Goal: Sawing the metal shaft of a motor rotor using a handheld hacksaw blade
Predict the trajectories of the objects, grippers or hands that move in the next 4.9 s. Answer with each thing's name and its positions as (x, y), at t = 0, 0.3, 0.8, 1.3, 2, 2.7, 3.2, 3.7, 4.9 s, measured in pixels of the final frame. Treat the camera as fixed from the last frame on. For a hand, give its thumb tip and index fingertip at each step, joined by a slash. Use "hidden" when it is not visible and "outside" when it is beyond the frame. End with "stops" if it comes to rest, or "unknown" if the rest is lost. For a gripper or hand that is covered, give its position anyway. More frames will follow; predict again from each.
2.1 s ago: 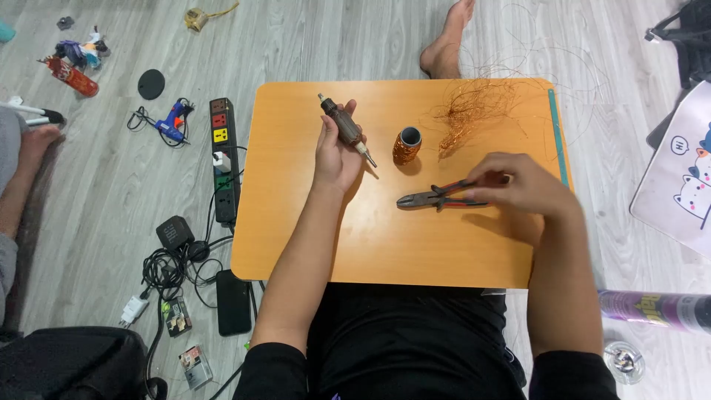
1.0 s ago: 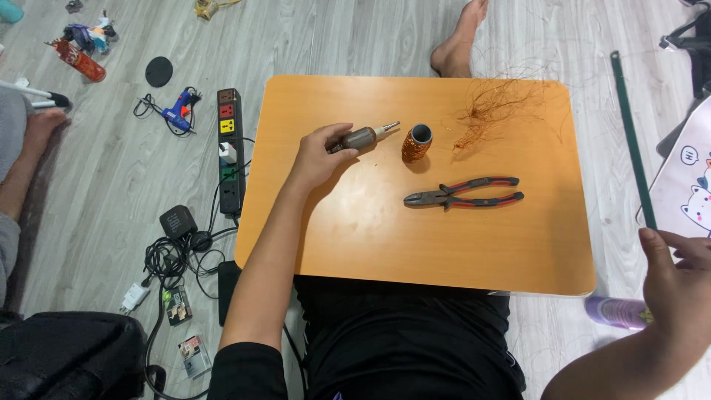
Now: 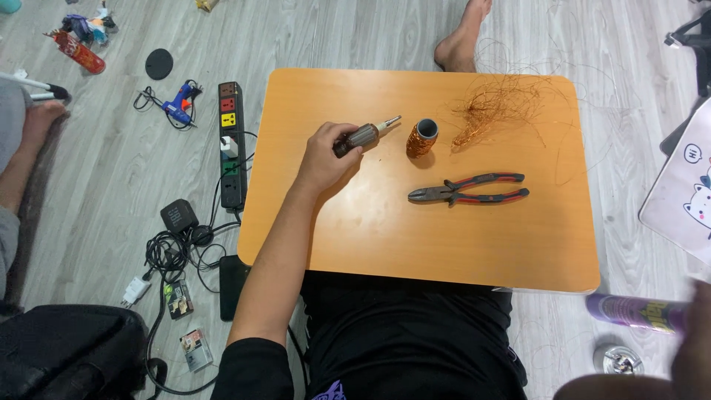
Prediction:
green hacksaw blade: (485, 179) (382, 139) (383, 133) (338, 122) (323, 123) (367, 117) (366, 119) (366, 116) (361, 110)
left hand: (361, 149)/(356, 127) (361, 151)/(359, 129) (357, 153)/(358, 128) (365, 141)/(364, 138) (345, 129)/(352, 155) (364, 142)/(350, 128) (363, 145)/(351, 130) (364, 152)/(357, 135) (361, 160)/(354, 141)

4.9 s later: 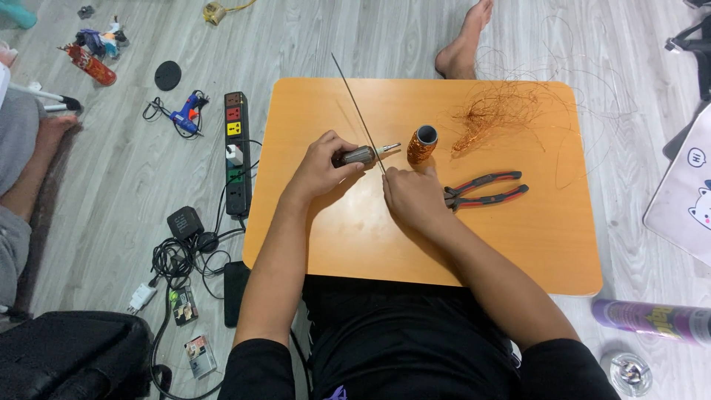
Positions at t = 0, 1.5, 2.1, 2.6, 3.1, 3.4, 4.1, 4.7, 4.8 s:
motor rotor with metal shaft: (361, 154) (360, 154) (360, 154) (339, 129) (347, 137) (349, 142) (327, 139) (334, 136) (338, 137)
green hacksaw blade: (361, 119) (355, 121) (364, 117) (368, 89) (367, 88) (367, 89) (364, 90) (359, 93) (358, 101)
left hand: (361, 167)/(355, 149) (362, 166)/(355, 148) (370, 171)/(359, 141) (343, 135)/(338, 123) (363, 153)/(345, 127) (366, 158)/(354, 131) (340, 129)/(347, 127) (337, 133)/(326, 123) (343, 137)/(329, 128)

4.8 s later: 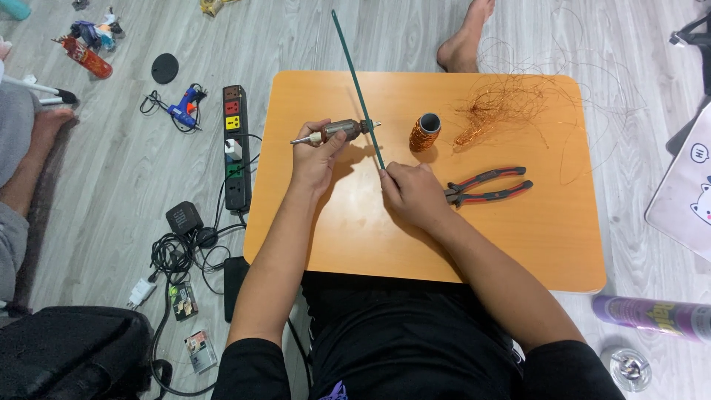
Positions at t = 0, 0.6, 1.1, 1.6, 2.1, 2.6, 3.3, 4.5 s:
motor rotor with metal shaft: (339, 131) (344, 135) (333, 129) (326, 129) (333, 134) (329, 133) (358, 145) (349, 138)
green hacksaw blade: (360, 94) (361, 96) (359, 99) (352, 104) (357, 91) (387, 82) (340, 104) (352, 112)
left hand: (344, 131)/(330, 122) (351, 135)/(331, 130) (335, 123)/(321, 125) (328, 121)/(315, 131) (332, 126)/(322, 134) (323, 120)/(322, 105) (366, 158)/(360, 139) (353, 142)/(349, 132)

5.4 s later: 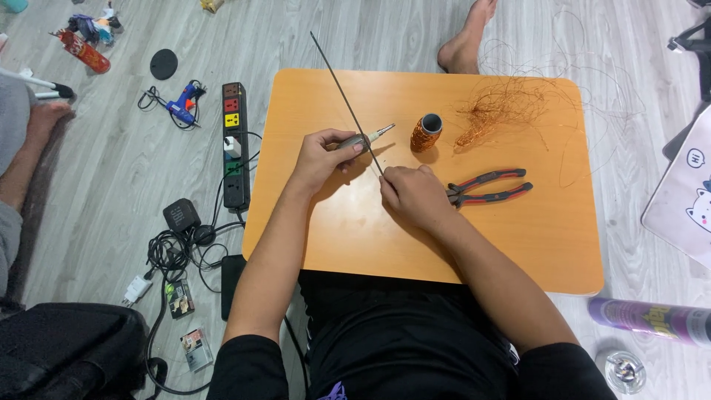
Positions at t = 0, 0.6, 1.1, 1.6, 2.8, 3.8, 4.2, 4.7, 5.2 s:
motor rotor with metal shaft: (355, 143) (338, 133) (343, 132) (343, 133) (345, 135) (336, 131) (337, 129) (341, 133) (342, 137)
green hacksaw blade: (349, 108) (375, 83) (356, 104) (370, 80) (364, 108) (350, 99) (363, 96) (367, 98) (370, 91)
left hand: (361, 147)/(355, 135) (331, 121)/(340, 130) (347, 134)/(347, 134) (346, 132)/(351, 136) (355, 145)/(343, 126) (337, 126)/(326, 133) (337, 127)/(327, 133) (341, 131)/(331, 135) (344, 137)/(333, 133)
right hand: (381, 180)/(391, 192) (389, 167)/(398, 184) (387, 174)/(398, 189) (386, 172)/(397, 186) (386, 176)/(393, 190) stops

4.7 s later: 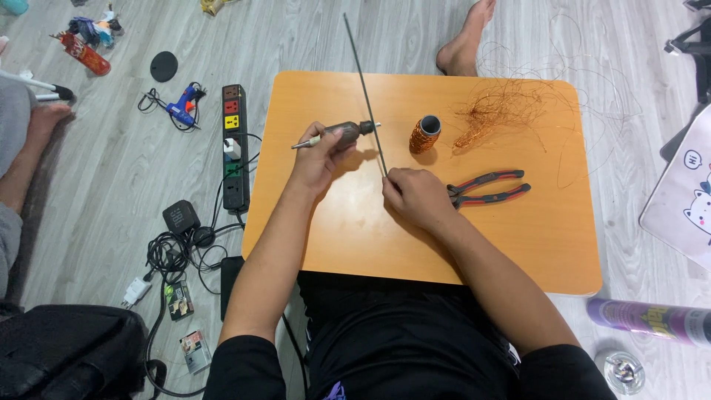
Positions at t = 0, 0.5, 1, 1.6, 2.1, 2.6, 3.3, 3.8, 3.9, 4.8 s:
motor rotor with metal shaft: (340, 134) (341, 138) (311, 122) (354, 156) (352, 157) (353, 156) (353, 147) (360, 157) stops
green hacksaw blade: (367, 100) (369, 93) (372, 82) (329, 113) (329, 123) (334, 127) (324, 117) (328, 123) (333, 119) (356, 123)
left hand: (340, 132)/(330, 136) (343, 138)/(333, 135) (306, 114)/(308, 108) (348, 142)/(364, 153) (346, 132)/(366, 156) (351, 132)/(362, 159) (371, 157)/(358, 149) (377, 169)/(364, 154) (378, 171)/(365, 153) (372, 177)/(364, 152)
right hand: (386, 178)/(396, 193) (382, 180)/(394, 196) (387, 170)/(392, 180) (392, 167)/(396, 171) (391, 164)/(394, 162) (390, 163)/(391, 154) (390, 168)/(383, 155) (388, 167)/(392, 165) (389, 169)/(395, 171) (381, 182)/(393, 191)

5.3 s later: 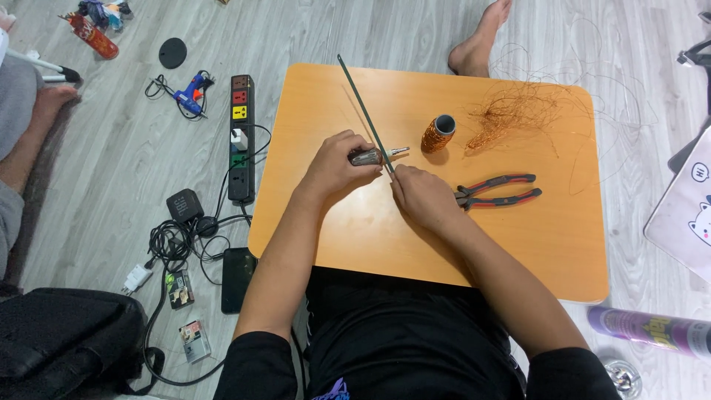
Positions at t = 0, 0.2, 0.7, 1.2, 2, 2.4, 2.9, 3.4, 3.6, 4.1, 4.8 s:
motor rotor with metal shaft: (370, 157) (370, 157) (369, 156) (370, 157) (369, 154) (368, 152) (364, 147) (365, 149) (365, 149) (357, 136) (341, 125)
green hacksaw blade: (368, 118) (368, 117) (361, 119) (361, 115) (364, 105) (366, 110) (370, 90) (369, 90) (369, 94) (371, 86) (362, 82)
left hand: (381, 172)/(373, 151) (382, 173)/(374, 151) (381, 171)/(374, 149) (382, 172)/(374, 150) (379, 166)/(371, 147) (379, 165)/(371, 146) (381, 161)/(370, 143) (379, 161)/(370, 140) (378, 163)/(371, 139) (369, 143)/(360, 129) (342, 120)/(333, 117)
right hand: (393, 177)/(403, 188) (394, 176)/(404, 187) (393, 176)/(391, 165) (392, 180)/(389, 167) (385, 168)/(384, 160) (389, 177)/(389, 171) (389, 158)/(388, 138) (390, 156)/(391, 133) (388, 156)/(388, 135) (392, 155)/(392, 133) (378, 166)/(373, 146)

